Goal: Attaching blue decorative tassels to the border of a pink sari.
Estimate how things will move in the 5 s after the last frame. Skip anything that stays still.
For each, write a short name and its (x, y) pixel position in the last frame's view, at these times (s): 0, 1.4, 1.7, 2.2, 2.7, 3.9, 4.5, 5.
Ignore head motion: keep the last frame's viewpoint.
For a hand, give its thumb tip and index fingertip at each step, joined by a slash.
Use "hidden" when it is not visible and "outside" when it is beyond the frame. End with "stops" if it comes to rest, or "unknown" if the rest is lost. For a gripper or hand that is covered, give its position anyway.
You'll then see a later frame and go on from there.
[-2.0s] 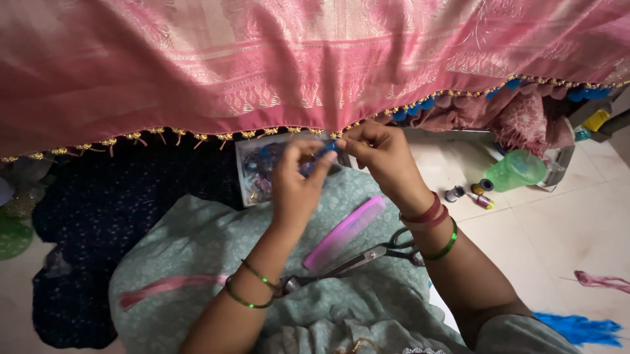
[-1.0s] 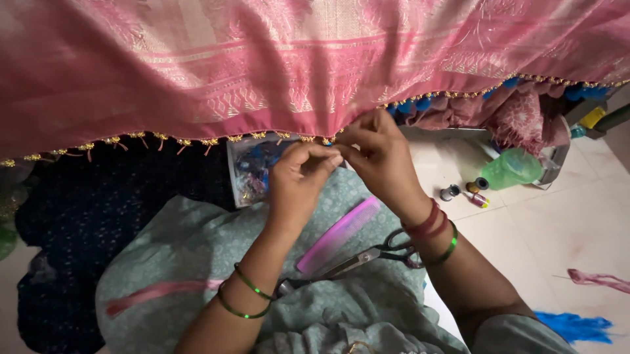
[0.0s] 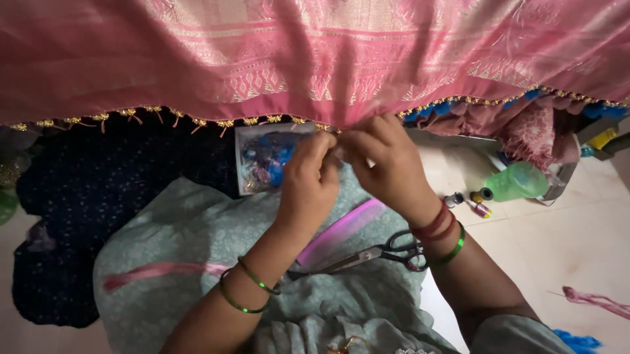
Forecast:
blue silk thread bunch on a needle: hidden (363, 173) (347, 161) (355, 159) (339, 172) (319, 159) (344, 164) (352, 178)
left hand: (333, 151)/(330, 144) (345, 155)/(353, 141) (339, 155)/(346, 144) (343, 144)/(338, 141) (337, 150)/(332, 150) (336, 152)/(330, 145) (344, 163)/(338, 156) (336, 150)/(333, 148)
right hand: (353, 149)/(343, 136) (363, 158)/(364, 150) (374, 154)/(371, 146) (375, 150)/(364, 139) (368, 156)/(365, 144) (366, 153)/(360, 142) (377, 157)/(380, 143) (375, 153)/(378, 150)

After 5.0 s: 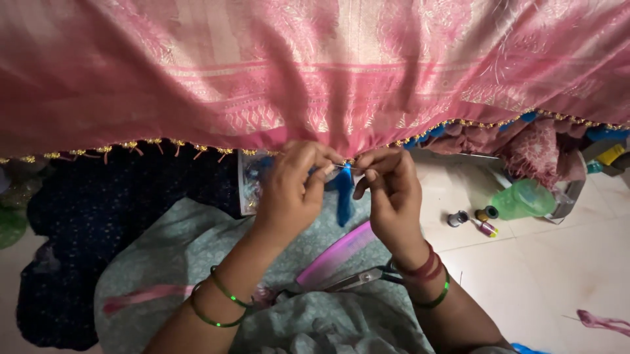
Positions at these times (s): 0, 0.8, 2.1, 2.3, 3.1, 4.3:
black-handled metal scissors: (371, 275) (371, 275) (405, 217) (409, 222) (422, 179) (394, 171)
blue silk thread bunch on a needle: (344, 195) (339, 180) (338, 174) (339, 177) stops
left hand: (327, 168)/(324, 166) (335, 194)/(333, 193) (330, 170)/(328, 172) (329, 167)/(328, 168) (342, 160)/(347, 157) (340, 163)/(339, 163)
right hand: (367, 170)/(369, 167) (360, 234)/(355, 227) (433, 269)/(436, 261) (434, 271)/(447, 261) (450, 230)/(458, 202) (416, 221)/(437, 194)

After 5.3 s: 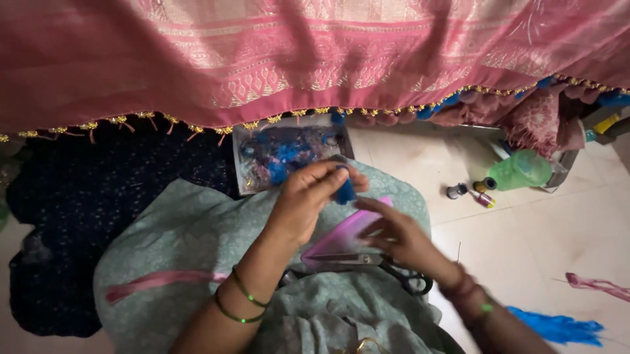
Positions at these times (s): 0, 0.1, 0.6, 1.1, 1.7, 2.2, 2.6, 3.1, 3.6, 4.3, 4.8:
blue silk thread bunch on a needle: (344, 189) (332, 193) (308, 207) (413, 153) (416, 175) (371, 201) (364, 179) (359, 201) (351, 195) (338, 186) (323, 189)
left hand: (339, 173)/(353, 175) (325, 173)/(340, 174) (301, 188)/(315, 189) (307, 180)/(299, 180) (314, 207)/(311, 206) (352, 143)/(362, 139) (345, 143)/(353, 138) (325, 155)/(331, 157) (326, 170)/(331, 169) (329, 176)/(335, 176) (326, 175)/(331, 181)
right hand: (368, 243)/(358, 210) (342, 238)/(336, 205) (325, 183)/(303, 176) (382, 157)/(386, 148) (506, 150)/(501, 151) (400, 187)/(398, 180) (383, 173)/(380, 158) (369, 177)/(364, 166) (347, 173)/(340, 160) (346, 177)/(347, 165) (358, 163)/(353, 152)

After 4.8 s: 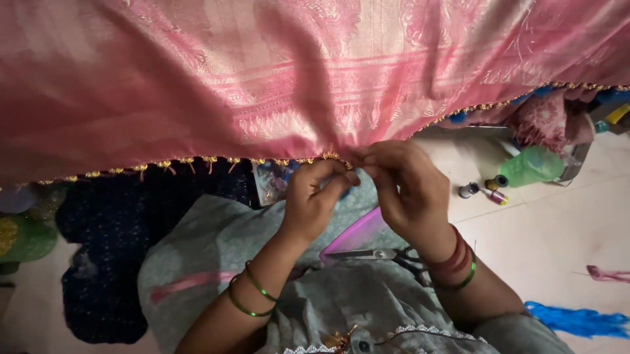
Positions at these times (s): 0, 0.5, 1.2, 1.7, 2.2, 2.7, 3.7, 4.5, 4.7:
blue silk thread bunch on a needle: (345, 190) (371, 160) (365, 161) (365, 164) (365, 199) (352, 197) (334, 189) (339, 184) (348, 181)
left hand: (346, 176)/(352, 182) (343, 176)/(352, 182) (340, 175)/(328, 161) (340, 158)/(353, 167) (332, 177)/(338, 169) (335, 181)/(339, 176) (332, 184)/(343, 186) (336, 157)/(344, 156) (339, 156)/(342, 144)
right hand: (377, 164)/(372, 155) (440, 150)/(461, 141) (433, 161)/(454, 153) (442, 164)/(465, 151) (439, 224)/(441, 217) (396, 235)/(397, 224) (355, 233)/(344, 220) (353, 188)/(334, 198) (358, 196)/(341, 202)

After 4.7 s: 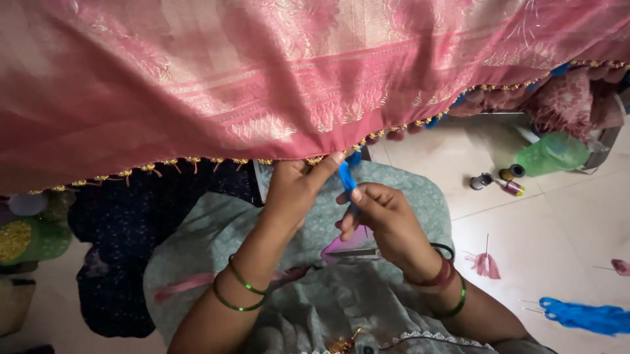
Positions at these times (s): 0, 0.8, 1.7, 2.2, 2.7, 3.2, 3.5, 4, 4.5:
pink plastic comb: (348, 242) (348, 242) (348, 242) (348, 242) (373, 236) (400, 194) (402, 178) (397, 160) (401, 181)
blue silk thread bunch on a needle: (348, 180) (346, 197) (333, 188) (347, 180) (340, 167) (338, 171) (337, 164) (337, 175) (335, 165)
left hand: (337, 155)/(340, 142) (331, 168)/(332, 165) (324, 183)/(323, 173) (341, 159)/(349, 162) (342, 141)/(352, 149) (336, 138)/(347, 143) stops
right hand: (358, 195)/(341, 201) (356, 209)/(345, 227) (340, 168)/(330, 178) (362, 182)/(354, 186) (388, 239)/(375, 228) (411, 180)/(379, 171) (415, 162)/(386, 152) (411, 158)/(390, 150) (404, 171)/(382, 169)

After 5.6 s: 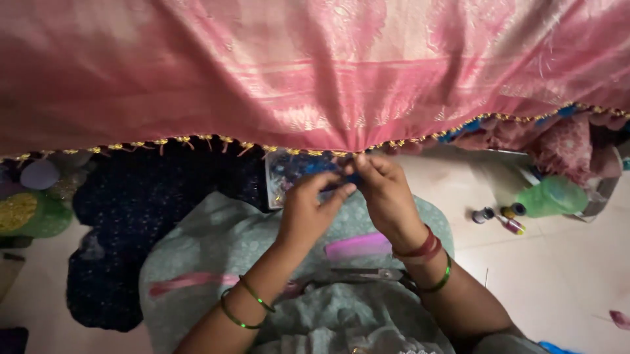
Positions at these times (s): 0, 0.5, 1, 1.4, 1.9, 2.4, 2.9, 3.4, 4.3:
pink plastic comb: (364, 247) (364, 247) (364, 247) (364, 247) (364, 247) (364, 247) (364, 247) (364, 247) (403, 172)
blue silk thread bunch on a needle: (349, 180) (359, 183) (371, 182) (358, 187) (354, 187) (342, 181) (340, 182) (346, 180) (335, 178)
left hand: (344, 182)/(339, 172) (339, 158)/(354, 167) (346, 159)/(352, 154) (350, 164)/(356, 161) (346, 166)/(355, 167) (342, 172)/(353, 176) (334, 181)/(341, 170) (345, 158)/(353, 162) (343, 155)/(352, 159)
right hand: (358, 161)/(344, 168) (380, 174)/(355, 187) (384, 179)/(365, 194) (366, 193)/(355, 207) (361, 208)/(353, 220) (348, 206)/(342, 217) (345, 164)/(334, 170) (352, 178)/(344, 183) (407, 183)/(378, 164)

